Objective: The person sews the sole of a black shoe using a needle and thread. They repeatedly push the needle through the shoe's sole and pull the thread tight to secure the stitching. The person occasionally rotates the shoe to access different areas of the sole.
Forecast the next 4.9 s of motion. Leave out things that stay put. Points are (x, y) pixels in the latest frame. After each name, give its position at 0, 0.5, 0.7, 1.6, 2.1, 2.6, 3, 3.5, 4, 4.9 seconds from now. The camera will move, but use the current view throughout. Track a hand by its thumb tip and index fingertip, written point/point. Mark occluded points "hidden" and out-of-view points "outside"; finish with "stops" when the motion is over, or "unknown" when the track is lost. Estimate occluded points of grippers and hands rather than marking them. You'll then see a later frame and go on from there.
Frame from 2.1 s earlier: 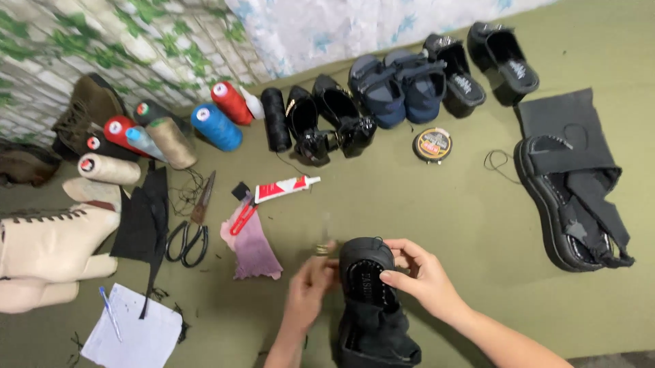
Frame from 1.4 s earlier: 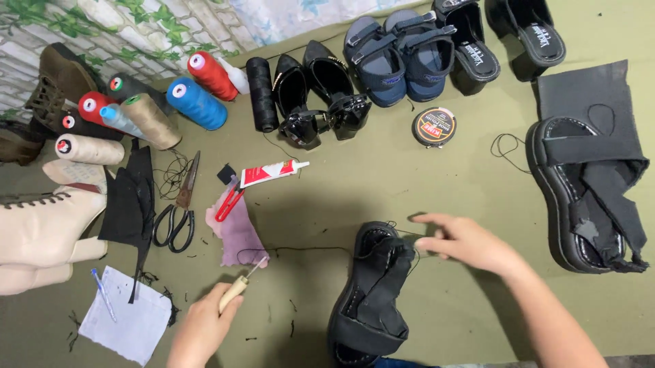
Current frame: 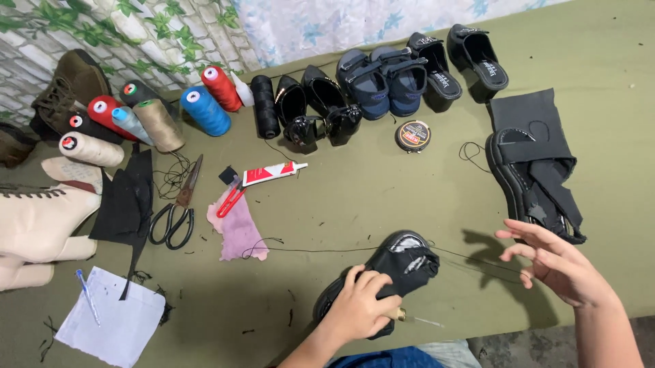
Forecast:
black platform sandal: (381, 280) (349, 273) (349, 272) (348, 276) (345, 275) (354, 261) (350, 256) (351, 295) (355, 285) (349, 292)
wooden-handled sewing awl: (401, 314) (371, 282) (371, 283) (276, 261) (285, 259) stops
long black sewing thread: (450, 254) (438, 234) (426, 230) (426, 230) (426, 230) (426, 230) (426, 230) (426, 230) (395, 261) (396, 261)
left hand: (385, 308)/(394, 302) (359, 290)/(366, 276) (359, 292)/(366, 275) (282, 275)/(270, 255) (291, 273)/(277, 250) (360, 267)/(330, 231) (323, 262)/(311, 236) (328, 271)/(336, 252) (320, 253)/(344, 240) (325, 268)/(340, 249)
right hand: (534, 252)/(508, 224) (624, 286)/(616, 264) (589, 301)/(592, 288) (365, 291)/(380, 260) (363, 252)/(372, 230) (369, 254)/(355, 250) (371, 263)/(361, 278) (391, 282)/(383, 291) (374, 256)/(373, 251) (413, 226)/(413, 240)

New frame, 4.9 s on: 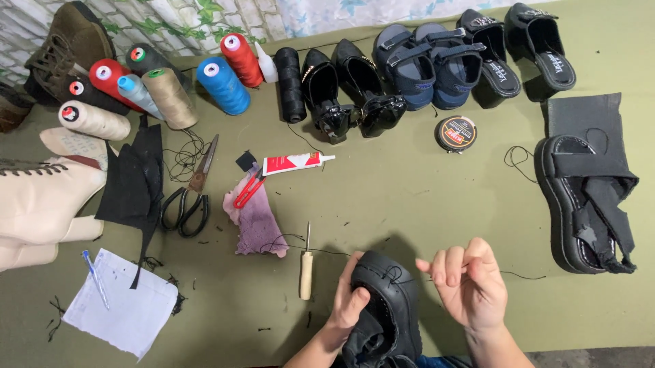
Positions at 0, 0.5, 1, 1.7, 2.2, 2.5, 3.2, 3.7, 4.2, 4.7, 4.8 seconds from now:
black platform sandal: (384, 315) (383, 321) (379, 326) (384, 273) (378, 279) (380, 272) (376, 269) (375, 269) (371, 273) (370, 286) (373, 286)
wooden-handled sewing awl: (306, 264) (306, 264) (306, 264) (306, 264) (288, 272) (299, 319) (323, 310) (328, 304) (317, 304) (310, 275) (311, 273)
long black sewing thread: (430, 277) (451, 290) (452, 294) (471, 259) stops
left hand: (364, 293)/(375, 264) (366, 313)/(375, 276) (362, 320)/(372, 285) (359, 269)/(343, 228) (281, 288)/(274, 254) (299, 329)/(301, 310) (319, 319)/(324, 304) (322, 316)/(328, 299) (293, 327)/(315, 297) (305, 271)/(299, 272) (295, 267)/(288, 267)
right hand: (474, 260)/(470, 275) (523, 263)/(518, 282) (532, 272)/(529, 286) (377, 275)/(388, 226) (371, 281)/(387, 237) (369, 281)/(373, 240) (367, 282)/(367, 243) (367, 283)/(367, 242) (359, 284)/(358, 244) (347, 303)/(337, 275) (353, 303)/(345, 271)

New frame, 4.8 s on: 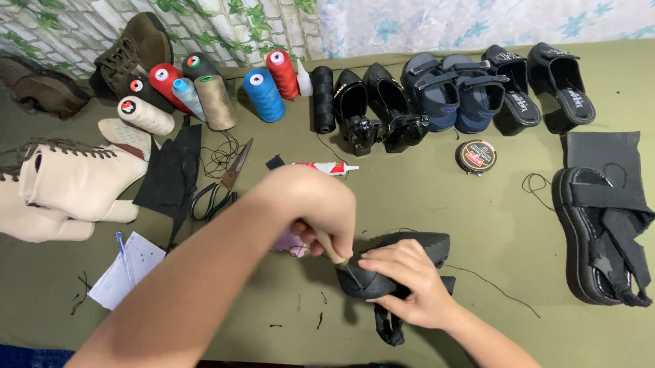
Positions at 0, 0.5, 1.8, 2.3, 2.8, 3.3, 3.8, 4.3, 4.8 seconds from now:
black platform sandal: (389, 280) (406, 265) (410, 260) (416, 258) (419, 256) (422, 257) (427, 255) (423, 259) (420, 259)
wooden-handled sewing awl: (336, 258) (351, 281) (366, 288) (369, 271) (372, 267) (384, 270) (393, 274) (376, 270) (393, 236)
left hand: (325, 247)/(319, 246) (340, 295)/(355, 269) (349, 303)/(367, 273) (353, 288)/(371, 264) (352, 289)/(374, 267) (371, 281)/(379, 259) (378, 283)/(383, 260) (360, 283)/(368, 253) (370, 241)/(390, 227)
right hand: (369, 294)/(364, 264) (396, 271)/(408, 234) (404, 261)/(424, 230) (411, 260)/(434, 226) (414, 257)/(437, 223) (422, 259)/(452, 230) (425, 257)/(460, 235) (423, 260)/(455, 235) (419, 261)/(451, 234)

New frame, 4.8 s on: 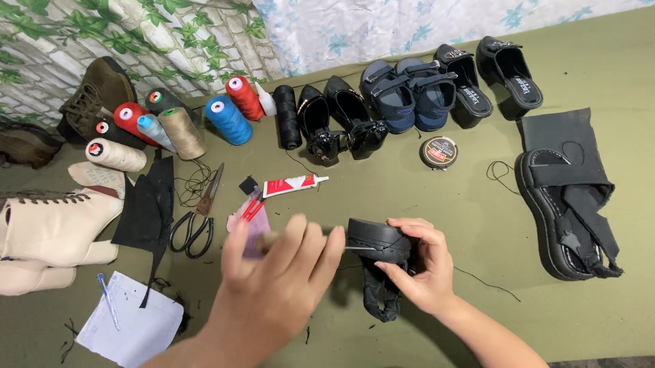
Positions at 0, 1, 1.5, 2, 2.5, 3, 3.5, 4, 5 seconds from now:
black platform sandal: (380, 261) (408, 250) (408, 250) (411, 249) (404, 256) (415, 247) (407, 249) (415, 252) (364, 265)
wooden-handled sewing awl: (319, 245) (371, 270) (374, 265) (385, 263) (366, 262) (373, 262) (369, 264) (362, 272) (323, 241)
left hand: (307, 252)/(328, 235) (368, 286)/(365, 260) (370, 276)/(366, 259) (379, 274)/(376, 261) (348, 260)/(371, 270) (365, 265)/(378, 273) (369, 272)/(373, 275) (339, 283)/(360, 273) (362, 260)/(332, 242)
right hand: (380, 262)/(404, 232) (409, 250)/(429, 227) (417, 249)/(428, 238) (426, 244)/(429, 243) (406, 260)/(421, 252) (420, 249)/(436, 242) (411, 251)/(427, 242) (420, 252)/(436, 242) (400, 257)/(396, 251)

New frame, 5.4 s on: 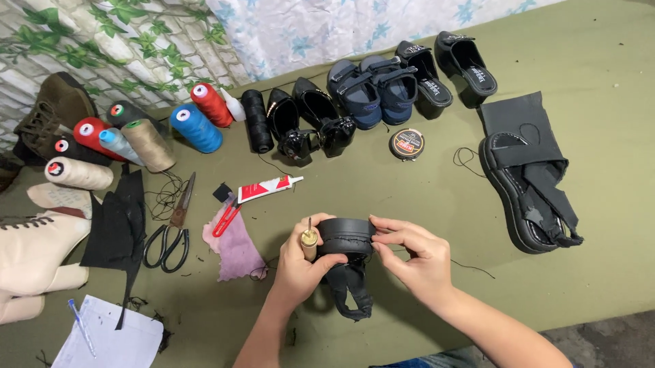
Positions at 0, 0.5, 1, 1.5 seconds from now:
wooden-handled sewing awl: (309, 240) (310, 245) (300, 250) (300, 259)
left hand: (345, 256)/(316, 243) (347, 260)/(329, 227) (339, 263)/(308, 251) (340, 264)/(310, 259)

